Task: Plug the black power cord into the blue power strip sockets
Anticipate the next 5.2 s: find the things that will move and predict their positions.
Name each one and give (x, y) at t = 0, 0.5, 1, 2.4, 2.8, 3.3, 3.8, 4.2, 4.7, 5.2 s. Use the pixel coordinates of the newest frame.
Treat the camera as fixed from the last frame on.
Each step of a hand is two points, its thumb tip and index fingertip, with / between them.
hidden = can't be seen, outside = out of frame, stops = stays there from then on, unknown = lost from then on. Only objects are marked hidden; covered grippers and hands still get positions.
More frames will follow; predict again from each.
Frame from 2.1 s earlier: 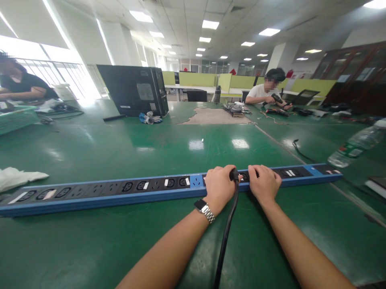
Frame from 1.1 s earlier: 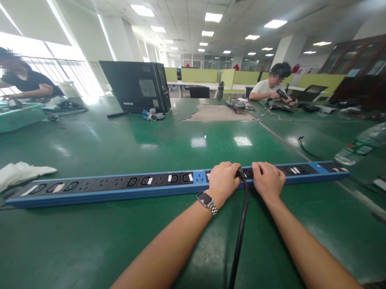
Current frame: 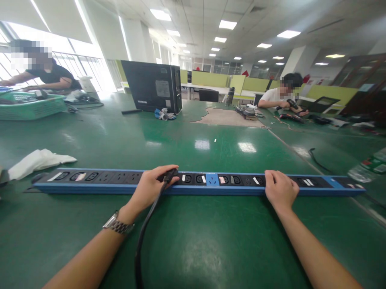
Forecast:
black power cord with plug: (169, 176) (209, 175) (218, 172) (165, 176) (171, 177) (211, 175) (239, 176) (250, 176) (245, 172) (250, 177)
left hand: (178, 174)/(178, 166) (218, 179)/(217, 171) (228, 176)/(226, 168) (175, 177)/(173, 169) (179, 176)/(179, 169) (219, 179)/(217, 171) (247, 180)/(243, 171) (256, 179)/(254, 172) stops

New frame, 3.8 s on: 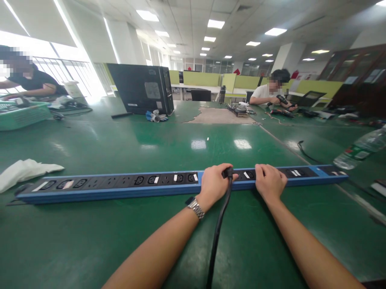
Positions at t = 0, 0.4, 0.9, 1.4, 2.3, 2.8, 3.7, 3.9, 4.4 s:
black power cord with plug: (229, 173) (240, 172) (234, 169) (240, 173) (156, 177) (162, 180) (208, 168) (235, 172) (242, 173)
left hand: (236, 176)/(232, 168) (245, 174)/(243, 168) (243, 173)/(239, 168) (244, 175)/(241, 168) (168, 176)/(163, 170) (170, 178)/(167, 172) (219, 173)/(214, 165) (243, 175)/(237, 168) (246, 176)/(241, 171)

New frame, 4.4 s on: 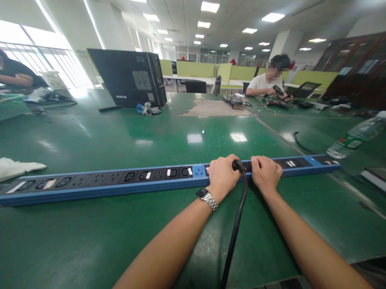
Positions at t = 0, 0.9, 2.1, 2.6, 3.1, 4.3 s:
black power cord with plug: (238, 165) (228, 160) (192, 152) (152, 171) (151, 174) (200, 172)
left hand: (242, 168)/(237, 163) (238, 161)/(230, 160) (200, 151)/(196, 144) (160, 171)/(162, 163) (158, 172)/(158, 164) (205, 172)/(204, 164)

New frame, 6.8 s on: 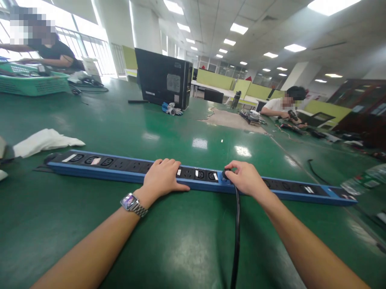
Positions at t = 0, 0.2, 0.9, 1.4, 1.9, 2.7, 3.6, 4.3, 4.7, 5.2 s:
black power cord with plug: (227, 174) (227, 176) (260, 179) (197, 173) (194, 167) (249, 167) (260, 180) (192, 173) (191, 171) (218, 158)
right hand: (226, 174)/(224, 173) (225, 174)/(222, 173) (257, 180)/(254, 179) (199, 166)/(197, 165) (196, 162)/(194, 161) (247, 168)/(244, 167) (259, 179)/(255, 178) (193, 167)/(191, 167) (189, 167)/(188, 167) (215, 158)/(213, 157)

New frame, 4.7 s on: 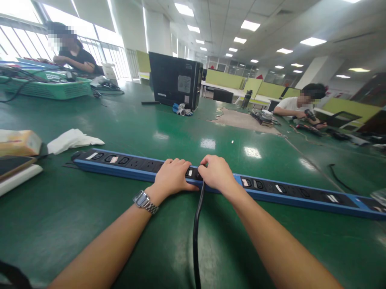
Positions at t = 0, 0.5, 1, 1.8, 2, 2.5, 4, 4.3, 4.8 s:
black power cord with plug: (202, 172) (230, 159) (239, 176) (280, 184) (275, 183) (281, 172) (196, 176) (222, 159) (239, 177)
right hand: (201, 168)/(200, 167) (227, 159)/(225, 158) (238, 175)/(234, 174) (281, 182)/(275, 180) (275, 183)/(270, 180) (277, 172)/(273, 170) (198, 171)/(197, 168) (222, 158)/(219, 156) (237, 175)/(234, 174)

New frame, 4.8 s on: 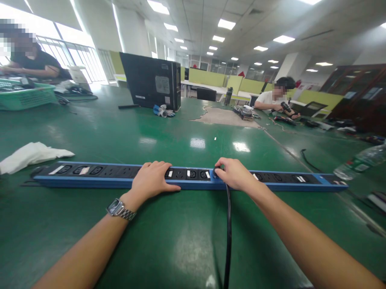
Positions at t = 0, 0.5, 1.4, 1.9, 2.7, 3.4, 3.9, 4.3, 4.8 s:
black power cord with plug: (218, 172) (250, 163) (206, 169) (183, 173) (219, 173) (254, 175) (253, 175) (252, 174) (184, 172)
right hand: (216, 171)/(214, 170) (249, 161)/(247, 160) unknown

